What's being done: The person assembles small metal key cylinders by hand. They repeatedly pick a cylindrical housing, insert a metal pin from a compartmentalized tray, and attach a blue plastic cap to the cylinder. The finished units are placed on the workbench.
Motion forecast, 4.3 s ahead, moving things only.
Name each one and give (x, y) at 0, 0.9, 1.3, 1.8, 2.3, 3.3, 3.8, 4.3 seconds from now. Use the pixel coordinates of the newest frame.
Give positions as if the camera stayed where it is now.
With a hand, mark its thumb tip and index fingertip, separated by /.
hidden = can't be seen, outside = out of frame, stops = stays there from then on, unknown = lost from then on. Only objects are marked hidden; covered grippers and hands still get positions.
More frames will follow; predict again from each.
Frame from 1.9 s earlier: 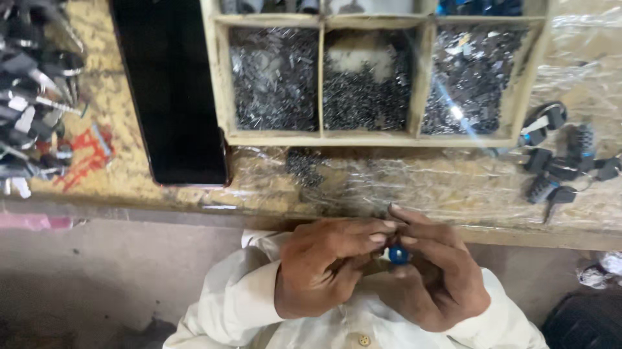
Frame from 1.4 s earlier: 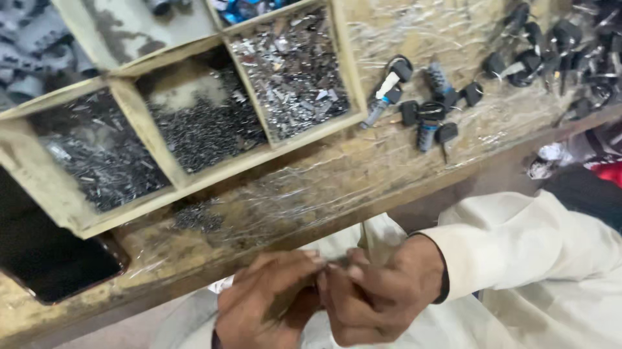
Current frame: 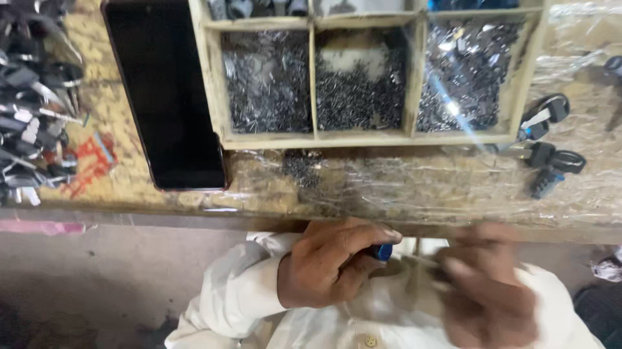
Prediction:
grey lock cylinder with blue cap: (382, 252) (490, 194) (551, 161) stops
black-headed keys on a ring: (437, 274) hidden hidden (585, 154) stops
left hand: (384, 255)/(389, 228) (383, 265)/(367, 211) (387, 270)/(376, 222) (381, 291)/(367, 244) (402, 300)/(401, 260) (379, 263)/(377, 239) (370, 253)/(365, 234) (394, 286)/(391, 270)
right hand: (451, 264)/(482, 234) (486, 126)/(465, 100) (524, 135)/(529, 121) (448, 225)/(438, 219) (417, 252)/(435, 249) (505, 227)/(506, 222) (460, 208)/(456, 186) (385, 277)/(397, 261)

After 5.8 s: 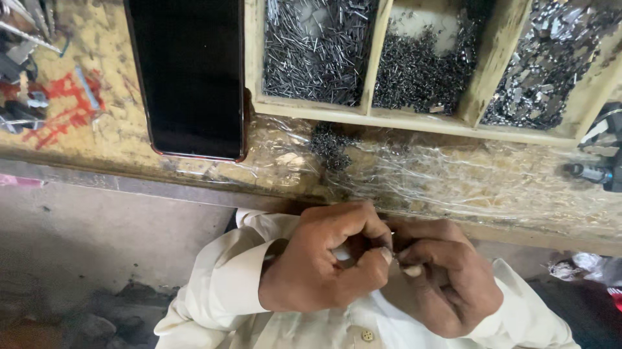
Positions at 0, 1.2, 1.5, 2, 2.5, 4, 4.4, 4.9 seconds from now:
small metal lock plates and pin: (395, 255) (359, 248) (360, 218) (360, 211) (352, 219) (401, 254) (405, 259) (407, 257)
left hand: (381, 263)/(380, 253) (361, 251)/(360, 235) (352, 222)/(352, 207) (354, 219)/(356, 205) (347, 227)/(352, 219) (392, 263)/(393, 256) (391, 261)/(395, 250) (395, 263)/(396, 250)
right hand: (415, 261)/(416, 249) (397, 198)/(386, 163) (382, 110)/(353, 85) (389, 85)/(359, 78) (367, 172)/(362, 174) (412, 259)/(411, 254) (418, 261)/(425, 263) (391, 262)/(415, 249)

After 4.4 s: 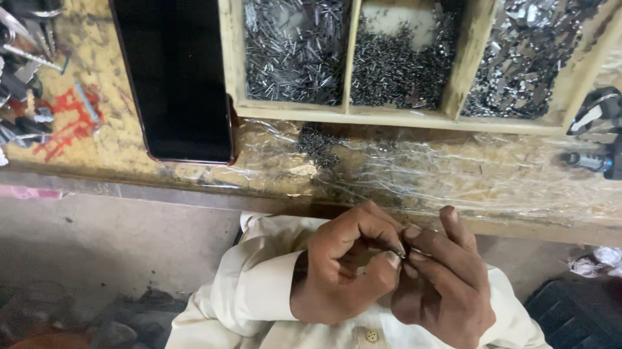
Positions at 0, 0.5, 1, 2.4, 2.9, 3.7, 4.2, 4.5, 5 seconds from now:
grey cylinder housing: hidden hidden hidden hidden (413, 247) (411, 266) (408, 283) (405, 269) (380, 237)
small metal lock plates and pin: (402, 256) (405, 254) (407, 256) (371, 246) (384, 245) hidden hidden hidden hidden
left hand: (387, 258)/(391, 247) (391, 260)/(392, 247) (395, 261)/(398, 250) (368, 247)/(371, 234) (382, 257)/(381, 253) (406, 276)/(413, 252) (385, 275)/(382, 270) (393, 272)/(394, 266) (378, 243)/(378, 235)
right hand: (417, 257)/(424, 259) (391, 260)/(413, 245) (416, 271)/(426, 257) (399, 205)/(396, 169) (427, 261)/(422, 233) (412, 247)/(430, 240) outside outside (408, 237)/(417, 208)

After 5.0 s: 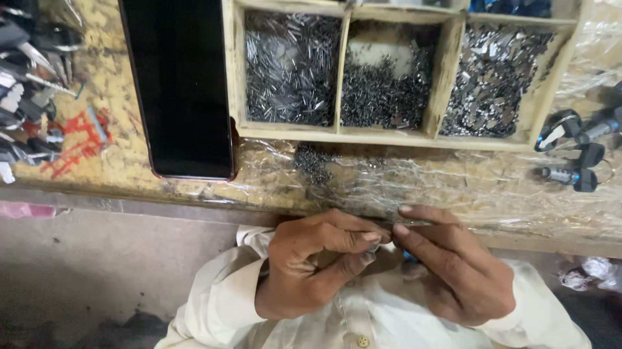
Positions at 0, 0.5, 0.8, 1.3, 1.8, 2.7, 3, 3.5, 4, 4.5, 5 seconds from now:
grey cylinder housing: (371, 248) (360, 228) (370, 252) (377, 261) (384, 270) (386, 253) (372, 247) (367, 246) hidden hidden hidden
blue plastic cap: (409, 256) (403, 234) (379, 249) (404, 294) (394, 273) (395, 255) (381, 246) (377, 245) hidden hidden hidden
black-headed keys on a ring: hidden hidden hidden hidden hidden (618, 203) (556, 236) (422, 268) (405, 284) hidden hidden
left hand: (369, 256)/(370, 248) (356, 252)/(356, 239) (365, 247)/(365, 230) (408, 311)/(416, 290) (395, 289)/(406, 266) (390, 266)/(405, 244) (378, 256)/(391, 230) (363, 251)/(381, 220) (381, 277)/(398, 252) (361, 251)/(353, 222) (372, 293)/(375, 248)
right hand: (398, 250)/(405, 221) (414, 252)/(422, 229) (391, 258)/(401, 240) (410, 303)/(419, 288) (601, 160)/outside (591, 220)/(616, 203) (511, 239)/(515, 220) (426, 269)/(428, 245) (405, 275)/(411, 265) (408, 217)/(398, 177) (446, 226)/(444, 221)

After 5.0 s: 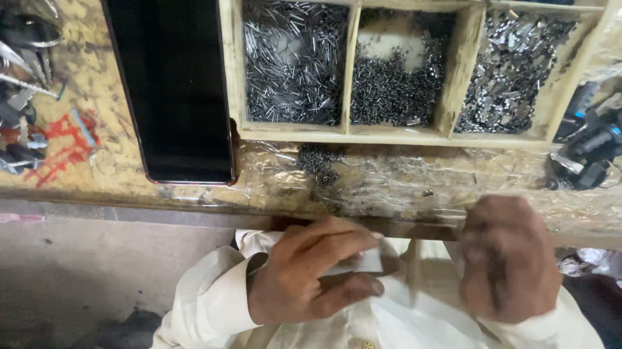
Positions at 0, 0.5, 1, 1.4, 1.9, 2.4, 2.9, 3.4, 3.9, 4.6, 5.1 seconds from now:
small metal lock plates and pin: hidden hidden hidden hidden (367, 269) (388, 289) (404, 268) (398, 265) (396, 275) (386, 256) (394, 258)
left hand: (380, 293)/(382, 247) (387, 292)/(387, 252) (384, 294)/(386, 253) (363, 274)/(367, 268) (368, 285)/(351, 271) (371, 292)/(375, 277) (396, 274)/(389, 262) (381, 269)/(378, 260) (388, 276)/(386, 264) (372, 260)/(373, 252) (383, 267)/(381, 260)
right hand: (453, 222)/(452, 217) (439, 215)/(437, 202) (444, 212)/(441, 195) (431, 242)/(469, 219) (397, 227)/(389, 208) (416, 258)/(426, 261) (421, 277)/(424, 268) (409, 262)/(412, 255) (470, 211)/(475, 211) (411, 260)/(423, 257) (408, 266)/(409, 261)

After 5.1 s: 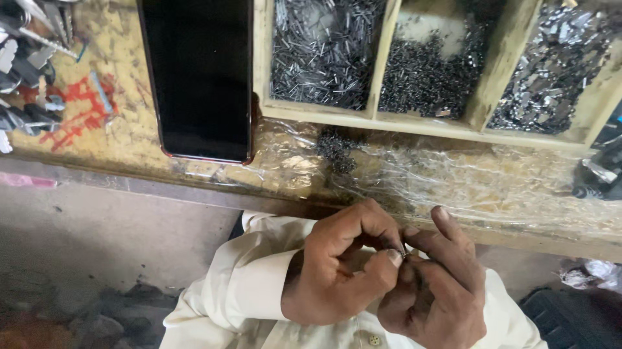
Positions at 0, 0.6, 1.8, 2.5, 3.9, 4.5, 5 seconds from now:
grey cylinder housing: hidden hidden (408, 230) (412, 274) (397, 301) (400, 237) hidden
blue plastic cap: hidden hidden hidden hidden hidden (434, 234) (409, 246)
small metal lock plates and pin: (404, 254) (413, 265) (389, 257) hidden hidden hidden hidden
left hand: (393, 262)/(391, 255) (402, 265)/(401, 252) (379, 251)/(380, 245) (392, 269)/(387, 259) (387, 301)/(396, 295) (397, 247)/(393, 241) (384, 237)/(388, 233)
right hand: (418, 264)/(419, 259) (418, 259)/(428, 256) (418, 219)/(417, 202) (416, 274)/(416, 247) outside (453, 250)/(449, 231) (407, 259)/(435, 228)

